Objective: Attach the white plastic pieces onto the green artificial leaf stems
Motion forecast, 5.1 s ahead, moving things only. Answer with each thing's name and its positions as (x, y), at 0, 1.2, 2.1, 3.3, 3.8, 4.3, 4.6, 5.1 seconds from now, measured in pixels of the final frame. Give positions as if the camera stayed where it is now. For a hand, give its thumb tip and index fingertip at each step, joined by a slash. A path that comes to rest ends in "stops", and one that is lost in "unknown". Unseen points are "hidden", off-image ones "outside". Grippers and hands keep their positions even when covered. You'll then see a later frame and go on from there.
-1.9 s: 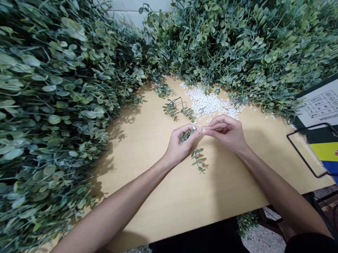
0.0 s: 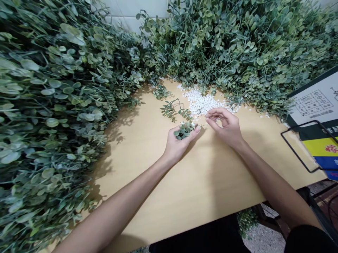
green artificial leaf sprig: (175, 110) (175, 110) (175, 110) (175, 110) (175, 107) (193, 120) (193, 130) (194, 137)
small white plastic piece: (206, 119) (201, 129) (198, 130) hidden hidden hidden hidden hidden
left hand: (200, 129)/(198, 128) (198, 125)/(192, 134) (198, 127)/(192, 134) (212, 143)/(209, 136) (203, 137)/(206, 136) (183, 118)/(188, 120) (174, 111)/(194, 118) (199, 129)/(196, 120)
right hand: (207, 120)/(208, 113) (202, 132)/(210, 116) (200, 133)/(209, 124) (231, 154)/(239, 140) (163, 100)/(171, 101) (203, 136)/(199, 136) (234, 105)/(233, 103) (225, 117)/(222, 115)

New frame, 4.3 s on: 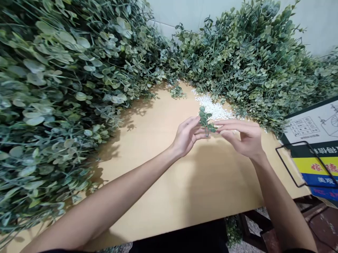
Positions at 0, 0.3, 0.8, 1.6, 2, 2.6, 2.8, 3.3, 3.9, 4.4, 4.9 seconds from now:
green artificial leaf sprig: (205, 122) (203, 131) (202, 138) (208, 126) (208, 134) (209, 141) (208, 140) (204, 147) (204, 151) stops
small white plastic piece: hidden hidden hidden hidden hidden hidden hidden (221, 127) (215, 132) stops
left hand: (201, 117)/(202, 120) (195, 110)/(208, 120) (211, 130)/(208, 122) (208, 127)/(201, 118) (212, 136)/(206, 127) (213, 134)/(210, 130) (213, 133)/(210, 129) (211, 129)/(209, 141) (213, 131)/(203, 143) (213, 131)/(206, 144) (212, 130)/(207, 142)
right hand: (219, 135)/(215, 135) (244, 116)/(242, 114) (232, 125)/(230, 123) (214, 135)/(216, 134) (240, 121)/(242, 119) (239, 125)/(240, 123) (237, 126)/(238, 123) (225, 128)/(229, 123) (218, 134)/(221, 129) stops

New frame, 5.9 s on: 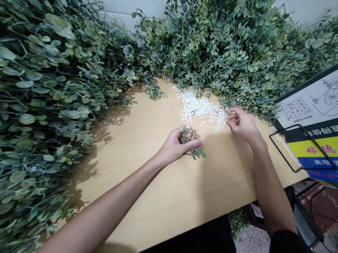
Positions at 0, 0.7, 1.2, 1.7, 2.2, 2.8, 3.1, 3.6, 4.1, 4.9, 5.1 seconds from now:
small white plastic piece: (187, 127) (185, 123) (187, 129) (185, 127) (181, 128) (178, 129) stops
small white plastic piece: hidden (208, 123) (203, 130) (201, 129) (200, 129) (199, 130) (199, 130) (198, 130) (198, 129) (195, 130) (195, 131)
left hand: (202, 142)/(190, 140) (201, 139)/(195, 133) (198, 136)/(196, 133) (198, 135)/(196, 134) (196, 133)/(195, 131) (196, 133)/(195, 131) (197, 134)/(197, 132) (197, 135)/(197, 132) (196, 133)/(196, 132) (194, 133)/(193, 134) (195, 134)/(193, 135)
right hand: (229, 122)/(226, 112) (209, 124)/(214, 117) (204, 126)/(208, 122) (203, 126)/(207, 123) (202, 128)/(207, 123) (201, 130)/(204, 125) (201, 130)/(204, 126) (201, 130)/(205, 127) (199, 131)/(205, 127) (196, 133)/(205, 131) (195, 134)/(205, 132)

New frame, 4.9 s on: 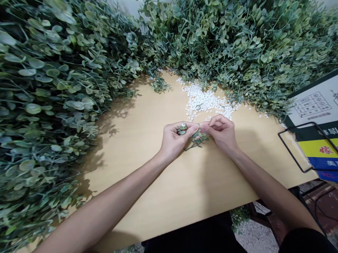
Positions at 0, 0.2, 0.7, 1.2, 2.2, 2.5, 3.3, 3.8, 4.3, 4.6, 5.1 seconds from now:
green artificial leaf sprig: (193, 136) (193, 137) (193, 134) (191, 135) (195, 133) (196, 135) (188, 127) (188, 128) (187, 128) (185, 127) (183, 127)
small white plastic piece: (183, 125) (183, 126) (182, 121) (183, 123) (191, 123) (191, 128) (176, 122) hidden hidden hidden hidden
small white plastic piece: (201, 125) (201, 125) (200, 123) (199, 126) (197, 126) (194, 134) (176, 129) hidden hidden hidden hidden
small white plastic piece: hidden hidden hidden hidden hidden hidden hidden hidden (225, 113) (222, 113) (217, 117)
left hand: (199, 128)/(198, 129) (200, 128)/(198, 129) (199, 124)/(196, 125) (199, 126)/(198, 128) (210, 143)/(202, 125) (209, 139)/(199, 136) (201, 128)/(183, 132) (201, 129)/(197, 127) (202, 129)/(197, 127) (200, 126)/(196, 129) (198, 124)/(196, 129)
right hand: (202, 127)/(211, 126) (201, 129)/(210, 127) (202, 126)/(212, 125) (199, 131)/(210, 130) (251, 97)/(252, 100) (236, 107)/(240, 105) (229, 118)/(230, 115) (230, 115)/(230, 114) (227, 113)/(228, 111) (225, 114)/(225, 112) (220, 117)/(221, 116)

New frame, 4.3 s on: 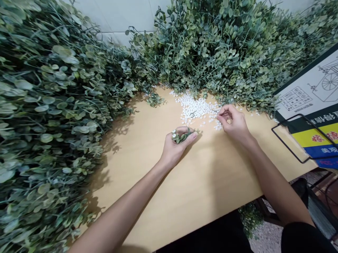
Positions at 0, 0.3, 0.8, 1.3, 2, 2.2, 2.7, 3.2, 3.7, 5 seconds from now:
small white plastic piece: (217, 117) (214, 118) (210, 122) (208, 122) (202, 129) (199, 131) (198, 133) (199, 134) (199, 136) hidden
left hand: (196, 135)/(193, 134) (194, 132)/(192, 135) (192, 131)/(191, 135) (193, 131)/(192, 135) (194, 132)/(192, 135) (194, 133)/(192, 137) (196, 134)/(194, 138) (197, 135)/(194, 138) (199, 138)/(195, 139) (191, 132)/(199, 129)
right hand: (219, 117)/(220, 115) (217, 118)/(216, 116) (212, 122)/(213, 120) (211, 121)/(211, 122) (202, 132)/(209, 125) (200, 136)/(207, 127) (199, 141)/(205, 129) (200, 141)/(205, 129) (200, 143)/(206, 132) unknown

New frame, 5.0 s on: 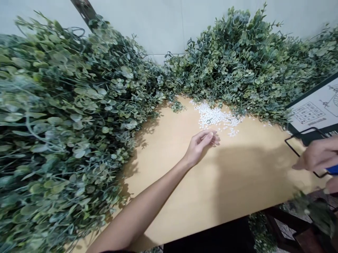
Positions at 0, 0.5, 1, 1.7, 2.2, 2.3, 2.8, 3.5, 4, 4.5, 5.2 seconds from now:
green artificial leaf sprig: (176, 106) (176, 106) (193, 104) (205, 132) (211, 137) (210, 137) (209, 143) (208, 145) (207, 145) (206, 144) (204, 143)
small white plastic piece: hidden hidden hidden hidden (222, 124) (220, 126) (215, 130) (213, 132) stops
left hand: (211, 135)/(217, 133) (209, 132)/(211, 133) (182, 122)/(198, 123) (207, 132)/(198, 127) (211, 139)/(210, 129) (210, 137)/(210, 131) (210, 133)/(206, 140) (211, 133)/(205, 140) (209, 133)/(205, 139) stops

